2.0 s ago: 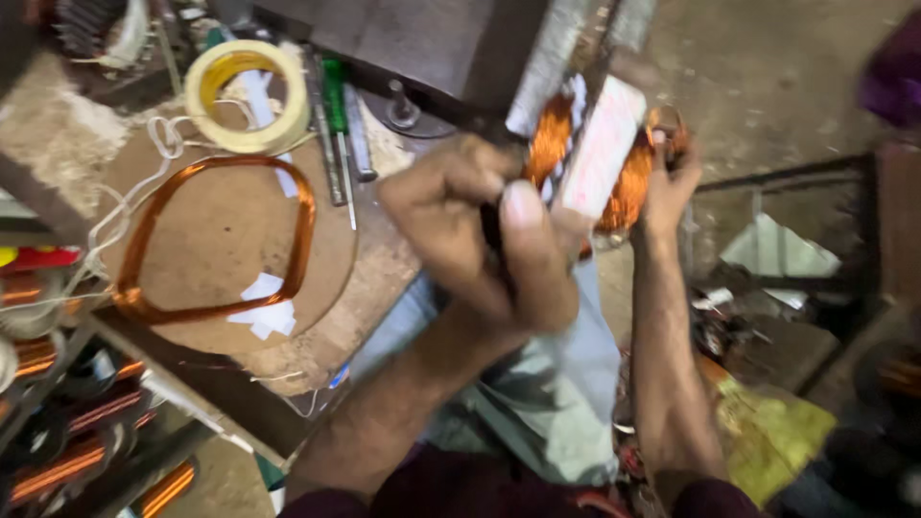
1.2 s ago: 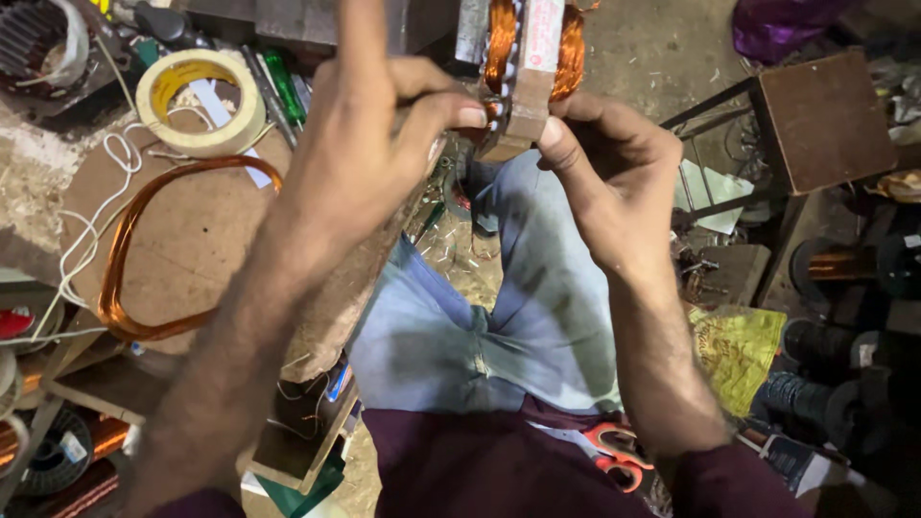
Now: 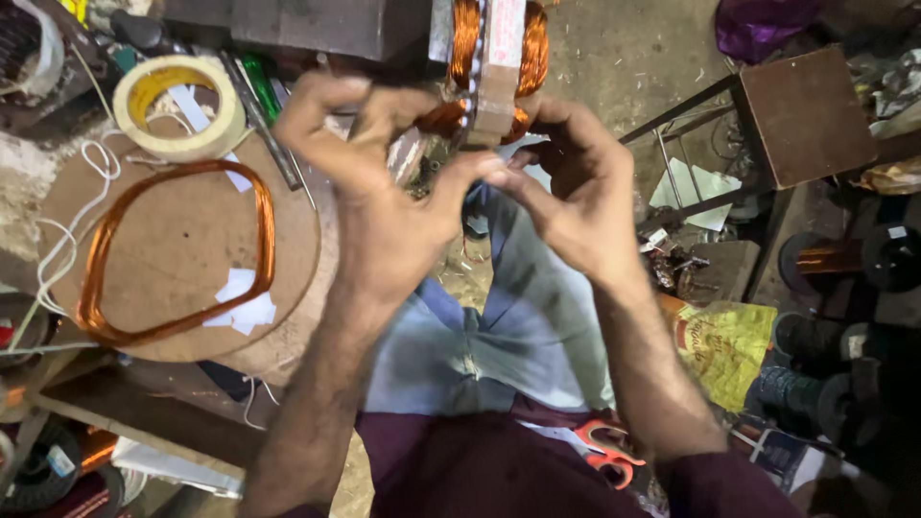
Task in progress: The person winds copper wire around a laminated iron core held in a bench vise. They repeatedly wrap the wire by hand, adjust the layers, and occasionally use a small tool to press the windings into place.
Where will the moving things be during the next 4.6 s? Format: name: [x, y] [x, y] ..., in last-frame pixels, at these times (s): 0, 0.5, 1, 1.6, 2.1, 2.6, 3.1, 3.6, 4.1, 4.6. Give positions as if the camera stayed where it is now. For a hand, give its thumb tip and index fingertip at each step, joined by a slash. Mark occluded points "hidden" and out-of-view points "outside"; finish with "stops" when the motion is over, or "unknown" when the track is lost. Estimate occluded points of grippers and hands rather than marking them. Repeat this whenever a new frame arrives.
copper wire coil loop: [177, 252] [177, 252] [177, 252] [177, 252] [177, 252] [177, 252] [177, 252] [177, 252] [188, 226] [256, 251]
left hand: [488, 149]/[359, 92] [484, 132]/[408, 121] [463, 117]/[409, 92] [527, 43]/outside [567, 43]/outside [527, 110]/[427, 26] [542, 118]/[462, 40] [223, 155]/[199, 120] [101, 177]/[72, 166] [78, 159]/[50, 126]
right hand: [495, 173]/[519, 112] [506, 152]/[535, 117] [516, 133]/[546, 119] [621, 176]/[621, 166] [588, 160]/[584, 151] [552, 197]/[548, 189] [545, 178]/[544, 173] [547, 193]/[550, 190] [422, 275]/[416, 267] [363, 306]/[394, 303]

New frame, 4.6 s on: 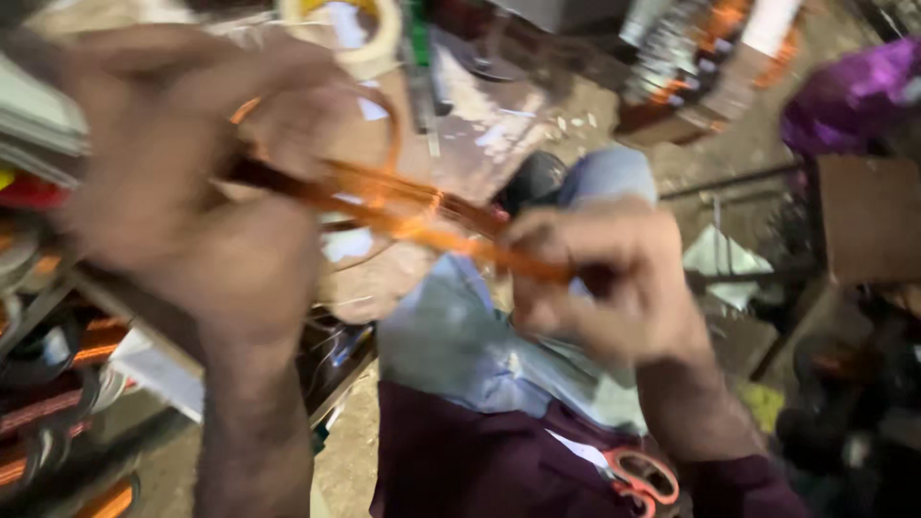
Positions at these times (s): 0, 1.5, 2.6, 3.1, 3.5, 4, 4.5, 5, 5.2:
copper wire coil loop: [403, 216] [692, 366] [704, 242] [656, 259] [758, 223] [778, 241] [741, 173] [771, 142] [787, 142]
left hand: [323, 81]/[326, 44] [884, 388]/[813, 370] [662, 231]/[659, 282] [644, 215]/[625, 266] [722, 198]/[699, 248] [816, 245]/[790, 245] [625, 144]/[662, 112] [599, 117]/[624, 90] [605, 127]/[629, 104]
right hand: [512, 310]/[524, 314] [779, 486]/[786, 456] [632, 342]/[657, 291] [670, 305]/[678, 279] [667, 276]/[747, 237] [720, 274]/[773, 234] [685, 169]/[745, 130] [700, 163]/[744, 128] [711, 167]/[739, 136]

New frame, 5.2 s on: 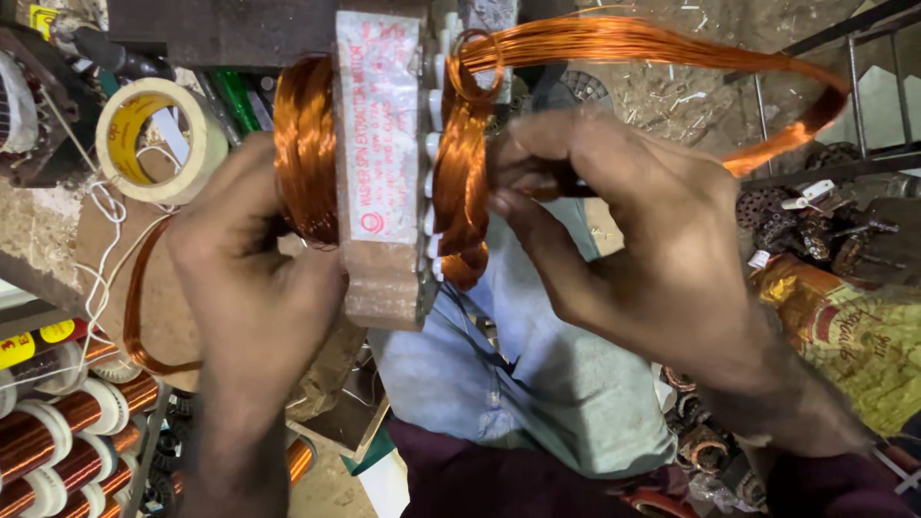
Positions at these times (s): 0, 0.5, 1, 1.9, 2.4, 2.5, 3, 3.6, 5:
copper wire coil loop: [633, 101] [551, 132] [529, 173] [538, 181] [545, 188] [542, 195] [547, 202] [588, 151] [588, 151]
left hand: [331, 215]/[345, 172] [373, 205]/[359, 184] [387, 153]/[350, 110] [367, 134]/[337, 99] [344, 208]/[267, 158] [343, 198]/[273, 157] [369, 145]/[334, 133] [270, 353]/[251, 347] [199, 430]/[166, 421]
right hand: [507, 203]/[510, 159] [542, 141]/[586, 62] [521, 135]/[528, 107] [543, 136]/[524, 109] [616, 120]/[595, 118] [621, 130]/[607, 128] [600, 152]/[590, 145] [453, 346]/[449, 334] [217, 372]/[203, 370]

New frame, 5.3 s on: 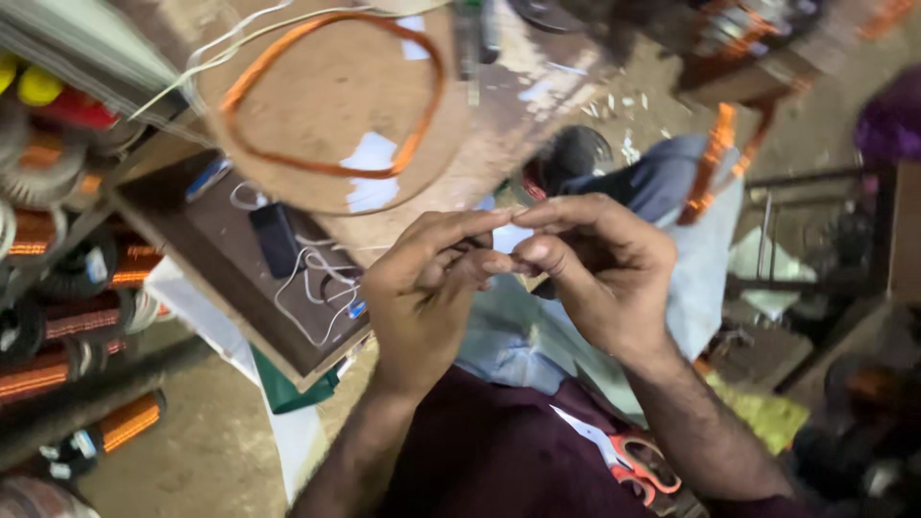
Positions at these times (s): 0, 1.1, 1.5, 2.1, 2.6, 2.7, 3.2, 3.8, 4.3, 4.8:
small white insulation paper piece: [511, 237] outside hidden hidden hidden hidden hidden hidden hidden hidden
small white insulation paper piece: [371, 193] [371, 193] [371, 193] [371, 193] [371, 193] [405, 207] [515, 208] [595, 246] [641, 256] [756, 155]
left hand: [485, 252]/[490, 214] [836, 137]/[754, 14] outside [783, 156]/[748, 44] [345, 246]/[359, 197] [346, 254]/[363, 196] [460, 239]/[448, 205] [603, 223]/[607, 217] [681, 227]/[692, 226] [840, 167]/[741, 65]
right hand: [530, 246]/[531, 214] [887, 136]/outside [844, 88]/[879, 71] [817, 192]/[817, 175] [424, 251]/[406, 230] [407, 244]/[394, 224] [520, 207]/[523, 188] [620, 244]/[627, 228] [718, 249]/[724, 239] [843, 161]/[866, 145]

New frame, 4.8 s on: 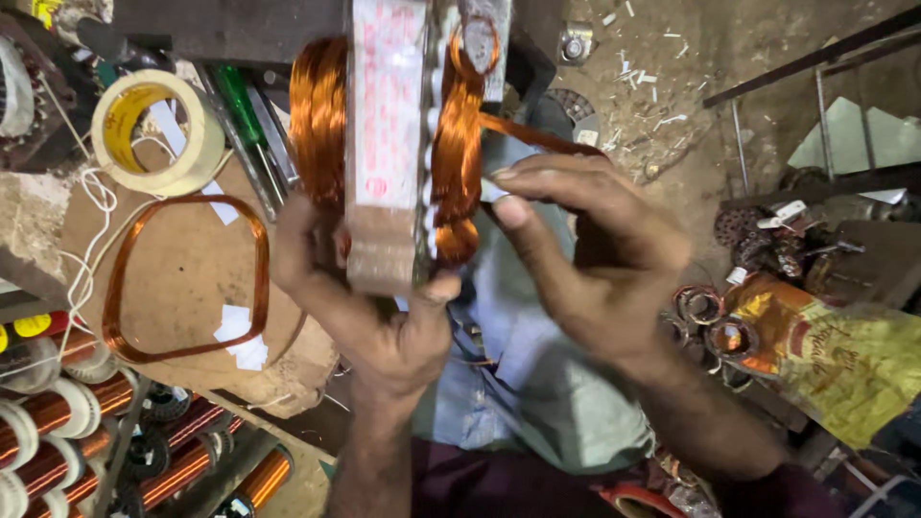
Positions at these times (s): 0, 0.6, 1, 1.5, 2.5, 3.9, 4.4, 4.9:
copper wire coil loop: [547, 158] [547, 158] [547, 158] [547, 158] [550, 290] [544, 272] [531, 268] [530, 263]
iron stator core with copper windings: [389, 127] [389, 127] [389, 127] [410, 156] [343, 191] stops
left hand: [437, 292]/[297, 211] [451, 276]/[284, 222] [443, 236]/[394, 193] [421, 267]/[376, 217] [569, 410]/[563, 394] [553, 388]/[559, 382] [542, 383]/[547, 375] [533, 385]/[544, 376]
right hand: [518, 216]/[527, 191] [496, 214]/[490, 179] [502, 266]/[489, 211] [655, 250]/[654, 200] [675, 339]/[734, 340] [741, 306]/[755, 283] [733, 250]/[728, 255] [718, 212]/[758, 192]

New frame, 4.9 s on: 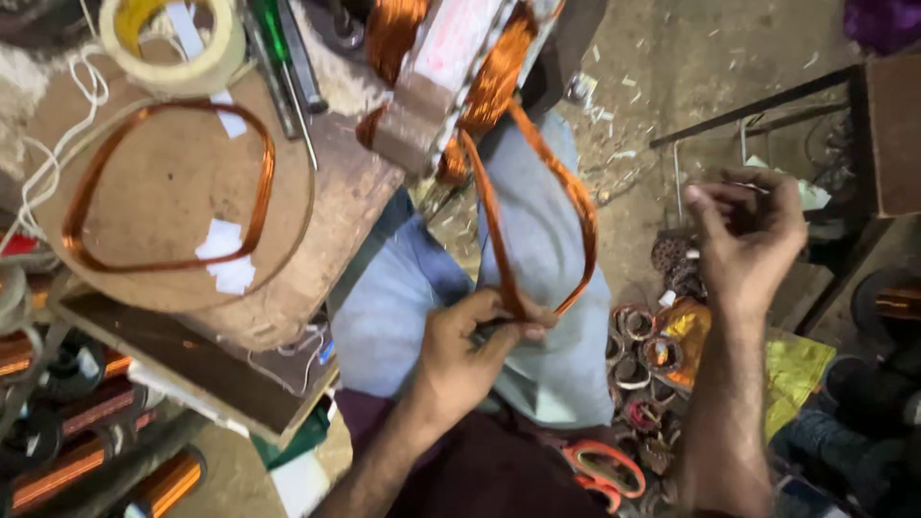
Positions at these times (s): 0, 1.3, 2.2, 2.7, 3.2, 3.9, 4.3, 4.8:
copper wire coil loop: [532, 209] [561, 87] [492, 143] [480, 153] [508, 173] [497, 172] [518, 186] [502, 192]
iron stator core with copper windings: [449, 60] [450, 69] [414, 81] stops
left hand: [523, 327]/[535, 317] [460, 150]/[341, 91] [321, 39]/[331, 19] [286, 52]/[318, 29] [315, 107]/[355, 69] [373, 88]/[373, 43] [414, 63]/[412, 22] [386, 87]/[374, 13]
right hand: [691, 186]/[725, 169] [537, 119]/[546, 47] [498, 164]/[487, 139] [477, 185]/[462, 148] [497, 148]/[520, 109] [523, 128]/[531, 97] [512, 115]/[541, 84] [540, 125]/[546, 102]

